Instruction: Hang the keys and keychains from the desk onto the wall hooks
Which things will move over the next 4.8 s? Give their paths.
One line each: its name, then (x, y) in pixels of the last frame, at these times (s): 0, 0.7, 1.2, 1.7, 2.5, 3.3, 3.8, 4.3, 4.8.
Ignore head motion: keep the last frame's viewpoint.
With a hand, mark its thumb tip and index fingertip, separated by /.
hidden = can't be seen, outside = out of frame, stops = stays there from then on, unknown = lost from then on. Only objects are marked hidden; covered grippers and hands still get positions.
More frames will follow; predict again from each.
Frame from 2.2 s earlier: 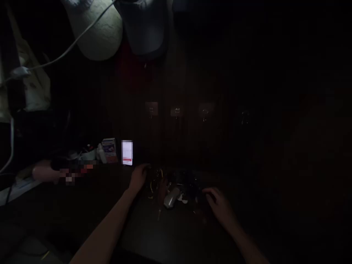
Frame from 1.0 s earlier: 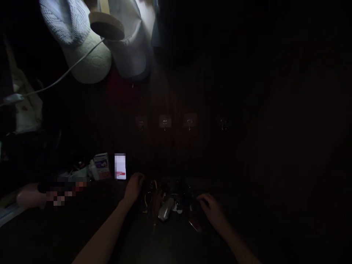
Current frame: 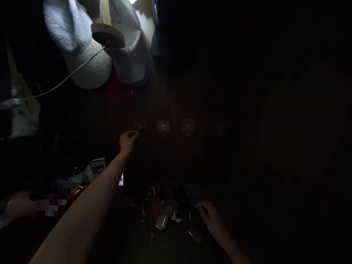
small dark key on a ring: (139, 133) (140, 137) (141, 142) stops
small metal key on a ring: hidden hidden hidden hidden hidden hidden (139, 194) (157, 203) (154, 210)
left hand: (138, 134)/(137, 132) (139, 135)/(139, 136) (137, 161)/(139, 161) (136, 191)/(140, 188) (137, 197)/(140, 193) (126, 188)/(127, 188) (137, 195)/(139, 185) (161, 209)/(158, 195) (158, 208)/(155, 205)

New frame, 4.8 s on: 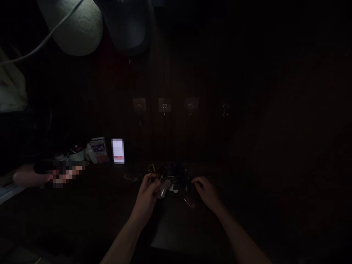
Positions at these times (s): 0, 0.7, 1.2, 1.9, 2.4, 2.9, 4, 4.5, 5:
small metal key on a ring: (155, 182) (154, 181) (147, 158) (137, 114) (139, 114) (140, 120) hidden hidden hidden
silver car key fob: (164, 189) (164, 189) (164, 189) (164, 189) (164, 189) (164, 189) (164, 189) (169, 191) (182, 197)
brown strap keychain with keys: (154, 185) (154, 185) (154, 185) (154, 185) (154, 185) (154, 185) (154, 185) (161, 177) (172, 179)
beaded cord keychain with key: (144, 181) (144, 181) (144, 181) (144, 181) (144, 181) (144, 181) (145, 181) (154, 179) (164, 177)
left hand: (159, 180)/(155, 178) (151, 177)/(160, 169) (146, 152)/(147, 151) (134, 113)/(139, 110) (138, 112)/(137, 111) (141, 119)/(139, 115) (144, 176)/(148, 171) (161, 193)/(165, 181) (173, 199)/(178, 186)

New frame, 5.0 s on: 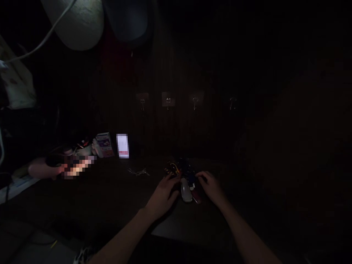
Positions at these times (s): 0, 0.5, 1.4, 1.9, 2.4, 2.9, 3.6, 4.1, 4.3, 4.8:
small metal key on a ring: hidden hidden hidden hidden hidden hidden (147, 178) (178, 180) (179, 182) (185, 185)
brown strap keychain with keys: (176, 173) (176, 188) (174, 190) stops
beaded cord keychain with key: (168, 171) (165, 172) (160, 173) (152, 178) stops
left hand: (177, 192)/(182, 180) (167, 182)/(170, 180) (146, 177)/(149, 171) (125, 172)/(130, 165) (138, 178)/(143, 171) (142, 178)/(144, 176) (147, 170)/(147, 169) (179, 177)/(178, 181) (180, 179)/(180, 183) (183, 189)/(185, 184)
right hand: (199, 177)/(195, 177) (195, 180)/(190, 178) (205, 179)/(201, 180) (207, 179)/(201, 177) (206, 180)/(200, 177) (205, 179)/(200, 179) (205, 175)/(200, 173) (185, 188)/(180, 184) (186, 186)/(181, 184) (191, 180)/(188, 180)

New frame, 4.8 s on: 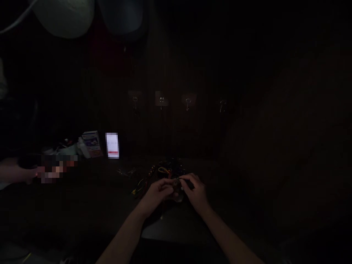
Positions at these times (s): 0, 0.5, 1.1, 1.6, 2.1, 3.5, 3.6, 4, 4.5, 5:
small metal key on a ring: (176, 186) (175, 175) (150, 134) (135, 108) (137, 115) hidden hidden hidden hidden hidden
left hand: (174, 189)/(176, 184) (159, 172)/(163, 174) (122, 167)/(125, 168) (121, 166)/(125, 168) (121, 166)/(125, 168) (128, 174)/(132, 172) (129, 176)/(134, 173) (131, 180)/(142, 172) (130, 181)/(135, 174) (131, 180)/(132, 179)
right hand: (182, 180)/(180, 180) (176, 169)/(174, 170) (152, 128)/(151, 131) (136, 104)/(135, 106) (139, 116)/(138, 113) (165, 172)/(159, 172) (164, 174)/(158, 173) (153, 185)/(146, 173) (153, 183)/(152, 181) (156, 177)/(153, 177)

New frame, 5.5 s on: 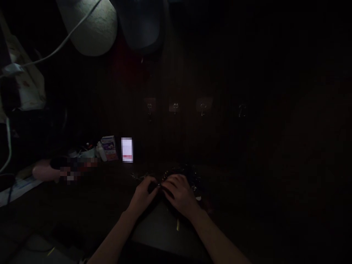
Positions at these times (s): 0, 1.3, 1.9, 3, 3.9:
small brass-toned key on a ring: (159, 186) (164, 186) (164, 186) (166, 184) (152, 118)
left hand: (156, 187)/(157, 183) (162, 188)/(160, 194) (161, 190)/(164, 187) (155, 179)/(158, 189) (136, 173)/(137, 172)
right hand: (165, 189)/(160, 185) (168, 179)/(167, 182) (169, 178)/(168, 179) (168, 178)/(169, 182) (154, 114)/(154, 117)

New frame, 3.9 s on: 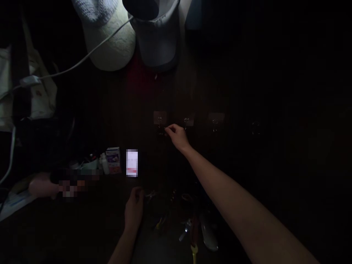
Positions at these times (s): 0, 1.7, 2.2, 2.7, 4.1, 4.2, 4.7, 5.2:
small silver keys on a ring: hidden (152, 204) (152, 204) hidden (169, 187) (170, 186) (153, 144) (162, 129)
left hand: (143, 192)/(143, 190) (142, 193)/(143, 193) (132, 197)/(130, 191) (156, 199)/(155, 195) (164, 190)/(167, 175) (167, 189)/(167, 175) (154, 141)/(153, 140) (161, 127)/(161, 127)

